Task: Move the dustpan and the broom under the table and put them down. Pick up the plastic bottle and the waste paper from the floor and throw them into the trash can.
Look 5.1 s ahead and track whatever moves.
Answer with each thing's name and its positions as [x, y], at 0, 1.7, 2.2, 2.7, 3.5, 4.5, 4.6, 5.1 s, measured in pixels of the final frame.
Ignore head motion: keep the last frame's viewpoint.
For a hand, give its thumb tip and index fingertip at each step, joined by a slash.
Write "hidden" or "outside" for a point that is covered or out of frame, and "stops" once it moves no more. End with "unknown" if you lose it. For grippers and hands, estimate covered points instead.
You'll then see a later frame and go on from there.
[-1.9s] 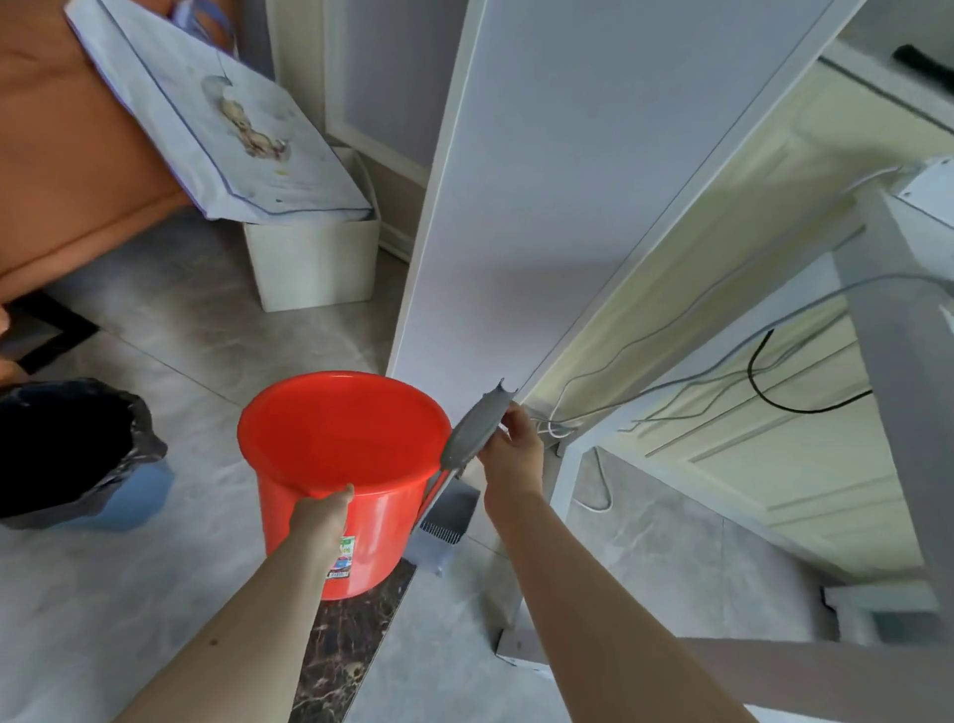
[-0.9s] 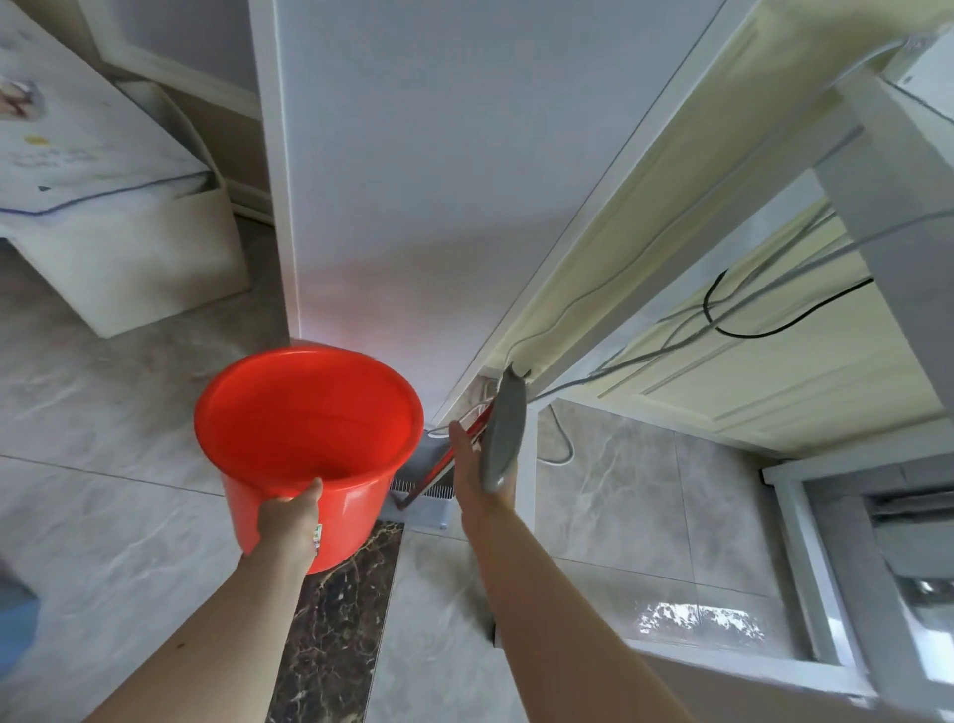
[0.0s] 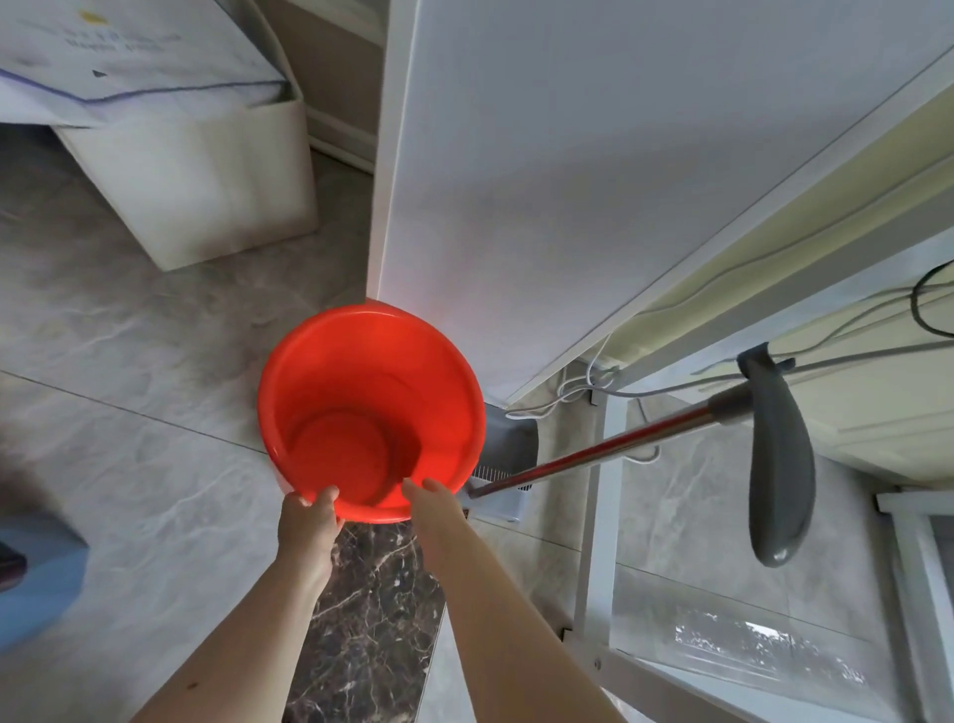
red plastic bucket: [371, 414] [348, 427] [348, 427] [348, 427] hidden hidden hidden hidden
left hand: [333, 489]/[322, 488] [422, 504]/[419, 500] unknown
right hand: [403, 484]/[412, 482] [481, 523]/[468, 509] [641, 704]/[620, 647] outside outside outside outside outside

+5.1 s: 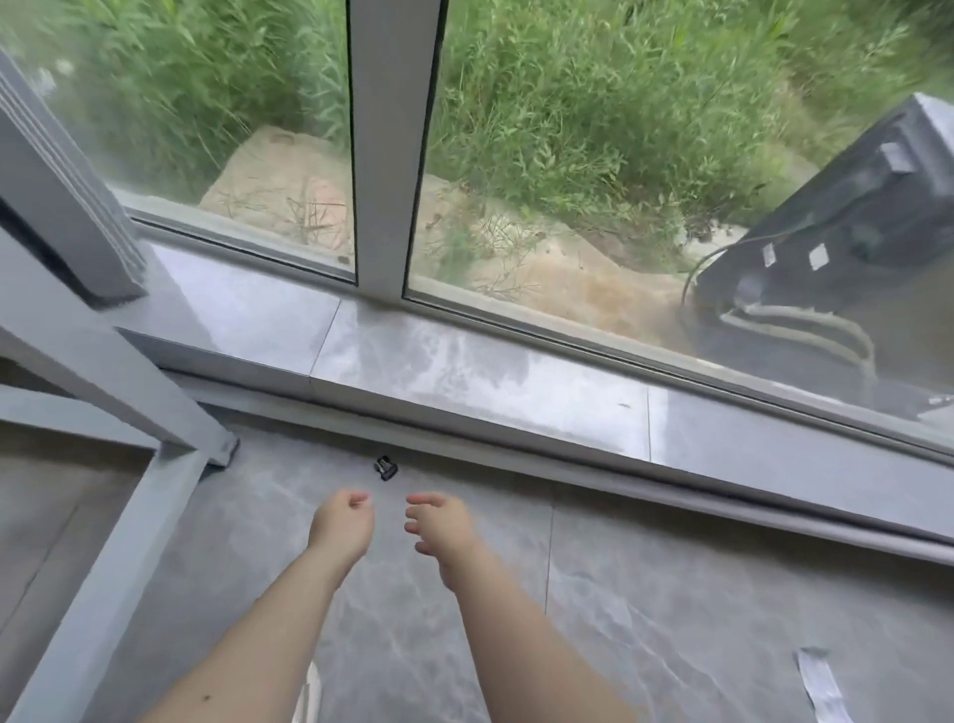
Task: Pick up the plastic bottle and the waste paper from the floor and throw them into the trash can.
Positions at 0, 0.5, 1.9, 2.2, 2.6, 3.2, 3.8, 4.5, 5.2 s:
small black claw clip: [386, 468] [386, 468] [398, 475] [417, 494] [513, 538] outside outside outside outside
left hand: [360, 500]/[371, 494] [369, 471]/[368, 455] [393, 488]/[394, 482] [400, 499]/[413, 498] [485, 542]/[498, 539] outside outside outside outside
right hand: [418, 515]/[404, 504] [408, 476]/[404, 463] [406, 486]/[398, 484] [421, 493]/[415, 497] [517, 545]/[520, 550] outside outside outside outside

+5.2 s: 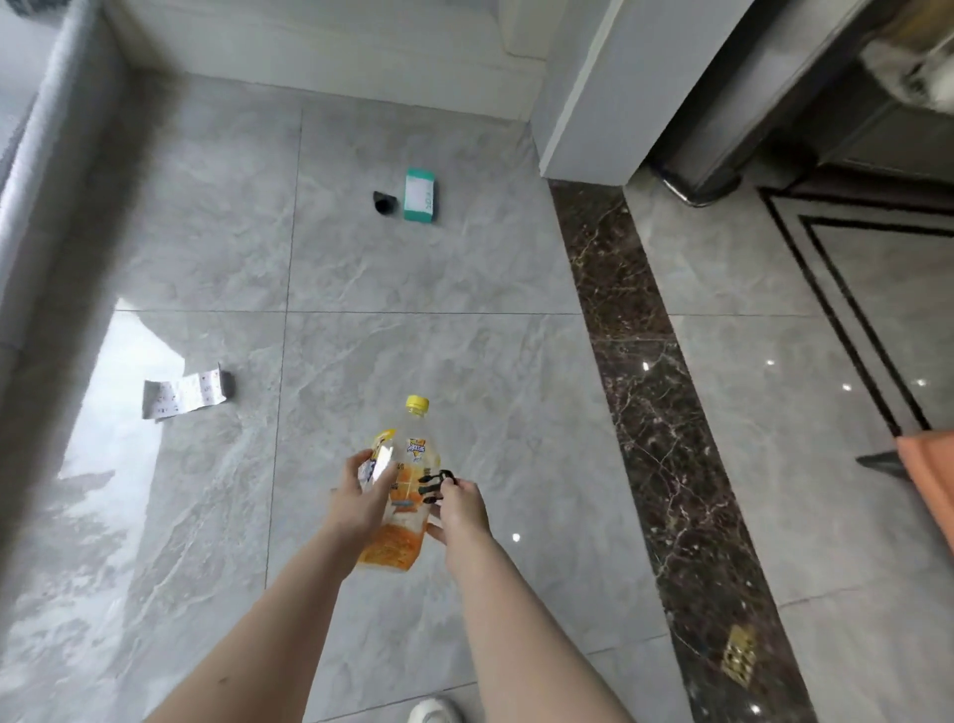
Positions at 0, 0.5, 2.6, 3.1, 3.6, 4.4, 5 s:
small black claw clip: [435, 486] [722, 537] hidden hidden hidden hidden hidden
plastic bottle with yellow cap: [401, 487] [729, 534] outside outside outside hidden hidden
left hand: [396, 463]/[378, 455] [719, 517]/[672, 480] outside outside outside [676, 408]/[706, 414] [469, 360]/[478, 361]
right hand: [442, 485]/[433, 486] [733, 537]/[707, 532] outside outside outside [746, 378]/[719, 383] [543, 303]/[536, 305]

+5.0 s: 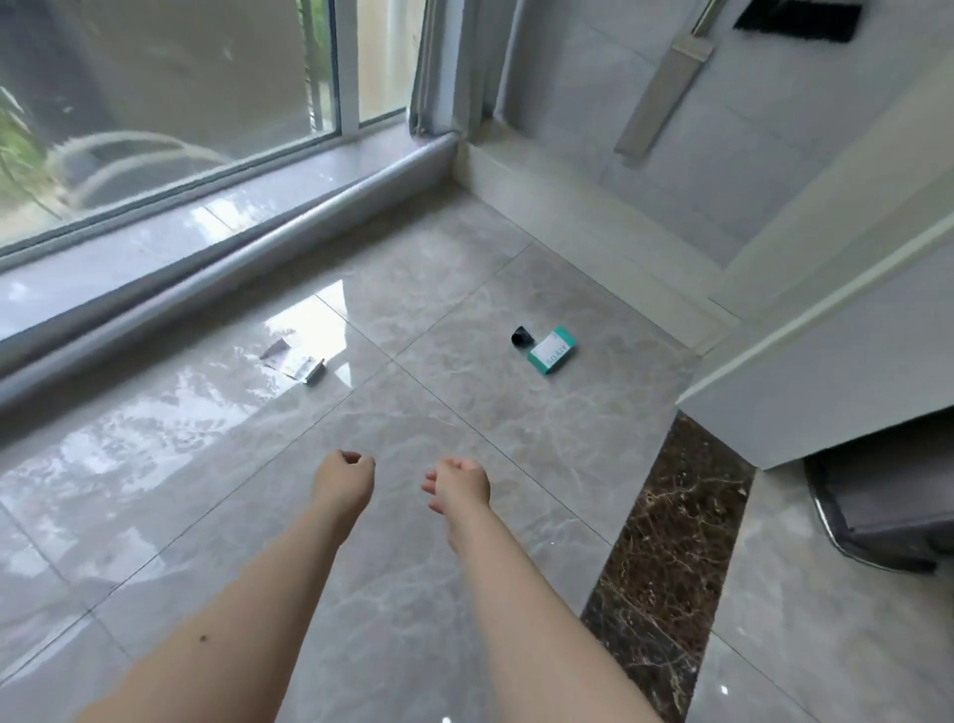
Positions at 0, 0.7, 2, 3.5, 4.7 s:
white printed paper slip: [292, 362] [292, 362] [295, 359] [438, 350] outside
left hand: [364, 462]/[366, 467] [223, 300]/[225, 299] [279, 345]/[280, 340] [432, 320]/[433, 330] outside
right hand: [445, 467]/[438, 464] [281, 283]/[274, 282] [298, 350]/[296, 354] [460, 346]/[458, 333] outside

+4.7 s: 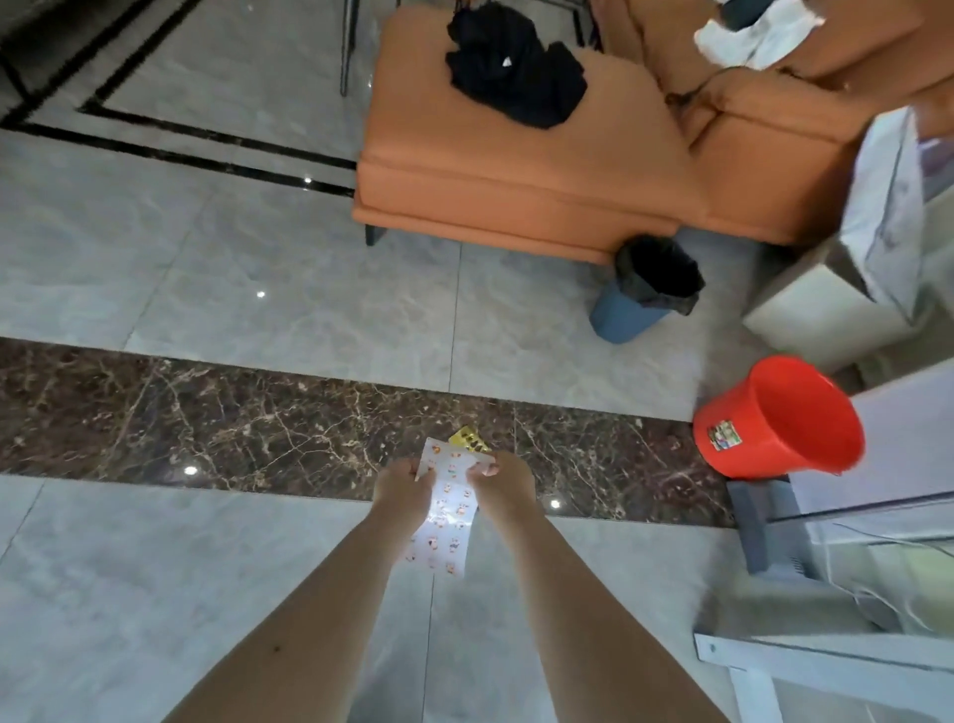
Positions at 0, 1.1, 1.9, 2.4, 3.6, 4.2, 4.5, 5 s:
white printed paper slip: [446, 504] [496, 493] [478, 487] [551, 416] [647, 270] [654, 278] [654, 278] hidden
yellow blister pack: [470, 441] [486, 426] hidden hidden hidden hidden hidden hidden
left hand: [425, 470]/[430, 484] [465, 430]/[471, 425] [475, 440]/[482, 448] [557, 361]/[550, 368] [670, 227]/[676, 234] [633, 194]/[644, 198] [557, 185]/[570, 181] [284, 225]/[299, 228]
right hand: [482, 466]/[479, 476] [526, 438]/[525, 446] [504, 443]/[504, 449] [589, 374]/[587, 379] [704, 257]/[697, 261] [666, 209]/[658, 220] [600, 182]/[587, 193] [339, 183]/[330, 173]

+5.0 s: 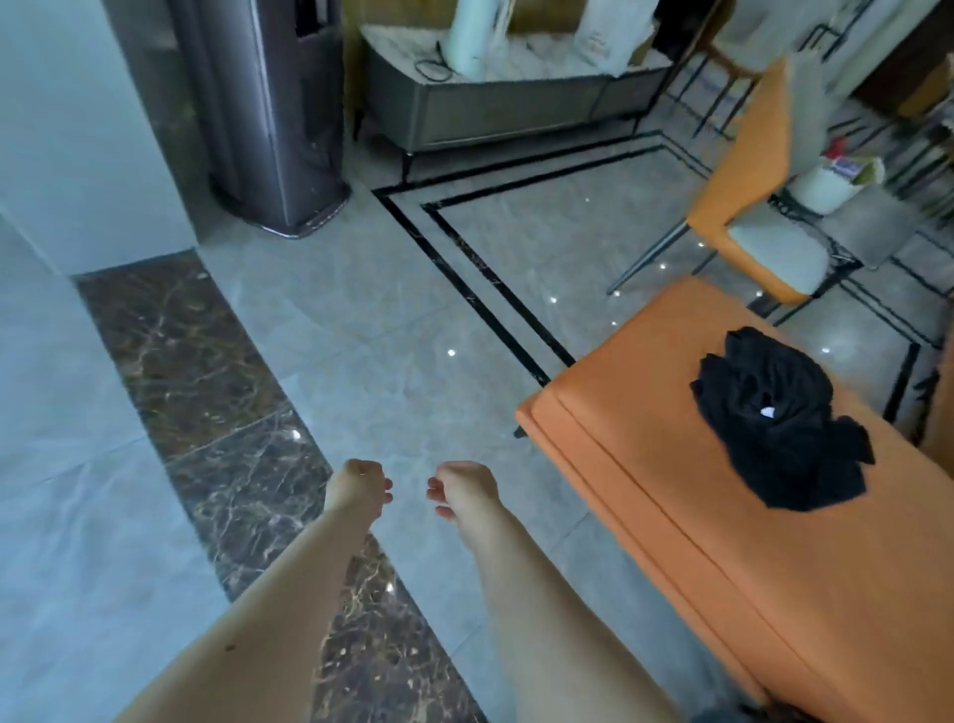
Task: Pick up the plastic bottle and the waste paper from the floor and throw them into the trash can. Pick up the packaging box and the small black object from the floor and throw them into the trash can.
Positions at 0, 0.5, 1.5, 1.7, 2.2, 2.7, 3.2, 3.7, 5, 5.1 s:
left hand: [373, 468]/[387, 474] outside outside outside outside outside outside outside outside outside
right hand: [443, 479]/[432, 479] [33, 330]/[31, 333] outside outside outside outside outside outside outside outside

